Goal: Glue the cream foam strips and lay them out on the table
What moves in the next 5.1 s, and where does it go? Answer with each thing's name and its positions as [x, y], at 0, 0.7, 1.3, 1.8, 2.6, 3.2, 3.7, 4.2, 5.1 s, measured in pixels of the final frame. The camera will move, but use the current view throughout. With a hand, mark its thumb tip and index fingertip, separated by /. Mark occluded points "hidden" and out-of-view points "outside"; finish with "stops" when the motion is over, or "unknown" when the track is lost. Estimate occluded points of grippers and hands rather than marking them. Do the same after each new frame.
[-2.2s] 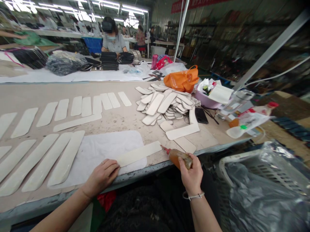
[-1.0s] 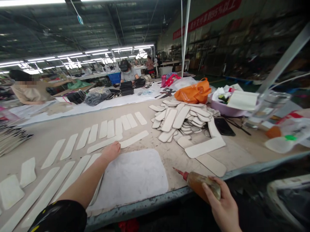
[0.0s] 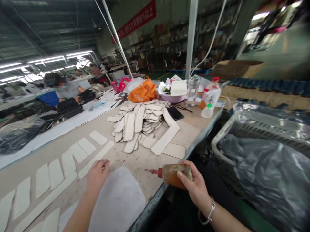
glue squeeze bottle with red nozzle: [175, 175] [197, 168] [196, 173] [163, 198] [150, 206] [166, 184] [143, 222] [165, 194] [163, 183]
cream foam strip: [165, 139] [170, 139] [161, 154] [143, 192] [139, 193] [139, 194] [138, 194] [138, 193] [138, 192]
left hand: [104, 163]/[104, 162] [161, 150]/[161, 153] [143, 174]/[143, 173] outside/[124, 225] outside/[126, 230] outside/[126, 229] outside outside/[126, 231] outside/[125, 228]
right hand: [180, 174]/[182, 166] [206, 165]/[204, 160] [205, 170]/[203, 163] [167, 197]/[169, 184] [154, 208]/[154, 197] [168, 186]/[171, 177] [148, 223]/[146, 210] [168, 193]/[169, 185] [166, 186]/[167, 177]

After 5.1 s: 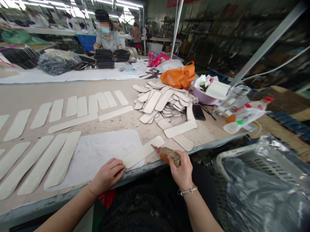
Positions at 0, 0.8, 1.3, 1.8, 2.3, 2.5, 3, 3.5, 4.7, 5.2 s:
glue squeeze bottle with red nozzle: [169, 155] [179, 153] [173, 161] [177, 157] [177, 159] [177, 157] [177, 157] [182, 156] [204, 161] [189, 160]
cream foam strip: [143, 152] [143, 152] [143, 152] [143, 153] [120, 129] [118, 123] [122, 119] stops
cream foam strip: [181, 128] [181, 128] [181, 128] [181, 128] [181, 128] [181, 128] [181, 128] [181, 128] [182, 128] [151, 150]
left hand: [123, 170]/[125, 169] [123, 170]/[126, 168] [123, 170]/[125, 169] [122, 170]/[125, 170] [99, 138]/[99, 140] [99, 132]/[99, 134] [106, 127]/[106, 128] [101, 125]/[102, 125] [172, 132]/[171, 134] [132, 158]/[133, 157]
right hand: [170, 158]/[173, 153] [180, 153]/[186, 149] [176, 161]/[181, 156] [179, 158]/[185, 153] [180, 158]/[185, 154] [179, 157]/[184, 153] [179, 157]/[185, 153] [185, 157]/[189, 153] [212, 162]/[212, 159] [195, 161]/[197, 156]

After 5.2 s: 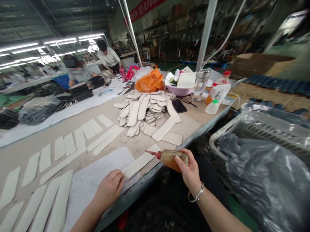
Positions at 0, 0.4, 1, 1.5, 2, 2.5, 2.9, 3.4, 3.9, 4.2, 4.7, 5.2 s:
glue squeeze bottle with red nozzle: [172, 159] [147, 174] [135, 179] [162, 158] [136, 179] [136, 186] [160, 168] [146, 175] [160, 163] [158, 163] [164, 156] [164, 167]
cream foam strip: [141, 162] [138, 165] [136, 166] [136, 166] [137, 166] [137, 166] [137, 166] [137, 165] [137, 166] [137, 165] [136, 166] [139, 164]
left hand: [123, 178]/[124, 177] [117, 190]/[120, 185] [117, 192]/[120, 188] [117, 192]/[120, 189] [117, 192]/[120, 189] [117, 193]/[120, 190] [118, 192]/[120, 189] [118, 192]/[120, 189] [118, 191]/[120, 187] [118, 190]/[120, 187] [118, 190]/[120, 187] [116, 192]/[119, 190]
right hand: [177, 158]/[180, 152] [150, 174]/[152, 165] [138, 180]/[139, 172] [164, 159]/[166, 154] [139, 180]/[140, 171] [139, 186]/[139, 177] [162, 167]/[164, 161] [149, 177]/[150, 168] [162, 164]/[164, 158] [161, 165]/[163, 158] [166, 156]/[169, 150] [165, 168]/[169, 160]

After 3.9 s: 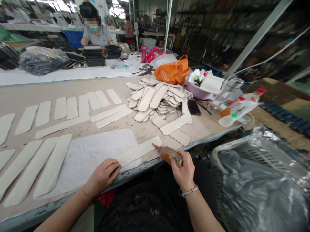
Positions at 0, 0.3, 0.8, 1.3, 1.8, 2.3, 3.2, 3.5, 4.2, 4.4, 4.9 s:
glue squeeze bottle with red nozzle: [170, 156] [168, 156] [175, 151] [173, 162] [173, 161] [173, 160] [189, 157] [197, 157] [197, 159] [189, 159] [146, 166]
cream foam strip: [139, 151] [139, 150] [139, 151] [141, 150] [109, 143] [114, 127] stops
cream foam strip: [176, 124] [176, 124] [176, 124] [176, 124] [176, 124] [176, 124] [176, 124] [177, 124] [170, 125] [148, 144] [137, 150]
left hand: [118, 169]/[120, 166] [118, 168]/[121, 165] [118, 168]/[121, 165] [117, 169]/[119, 168] [86, 163]/[89, 162] [94, 140]/[95, 141] [136, 132]/[134, 131] [167, 132]/[167, 131] [155, 131]/[156, 131] [129, 155]/[130, 154] [112, 172]/[116, 169]
right hand: [172, 157]/[176, 153] [171, 158]/[174, 153] [177, 151]/[182, 147] [174, 163]/[180, 157] [174, 161]/[180, 155] [175, 160]/[181, 154] [194, 158]/[198, 153] [203, 158]/[205, 154] [205, 159]/[206, 154] [195, 160]/[197, 154] [149, 167]/[153, 159]

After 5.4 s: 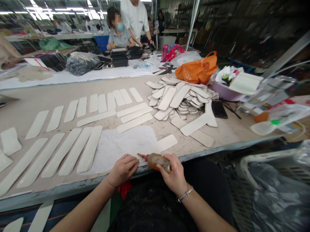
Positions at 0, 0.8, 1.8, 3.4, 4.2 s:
glue squeeze bottle with red nozzle: [157, 162] [180, 155] [184, 161] [200, 155] [208, 170]
cream foam strip: [157, 147] [155, 149] [155, 148] [155, 149] [211, 93]
left hand: [136, 165]/[140, 163] [135, 166]/[139, 164] [137, 166]/[140, 164] [141, 164]/[142, 163] [226, 79]/[210, 80]
right hand: [160, 165]/[163, 158] [181, 157]/[187, 152] [187, 162]/[191, 157] [202, 156]/[207, 152] [209, 171]/[212, 163]

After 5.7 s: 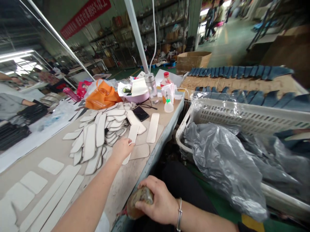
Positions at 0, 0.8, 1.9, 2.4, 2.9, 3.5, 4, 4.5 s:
glue squeeze bottle with red nozzle: [138, 202] [131, 212] outside outside outside [111, 210] outside outside
cream foam strip: [131, 142] [111, 146] [99, 223] stops
left hand: [134, 144]/[131, 143] [95, 165]/[97, 166] outside outside outside outside outside outside
right hand: [138, 208]/[138, 192] [134, 211]/[134, 198] outside/[113, 212] outside outside [112, 211]/[115, 199] outside outside/[108, 228]

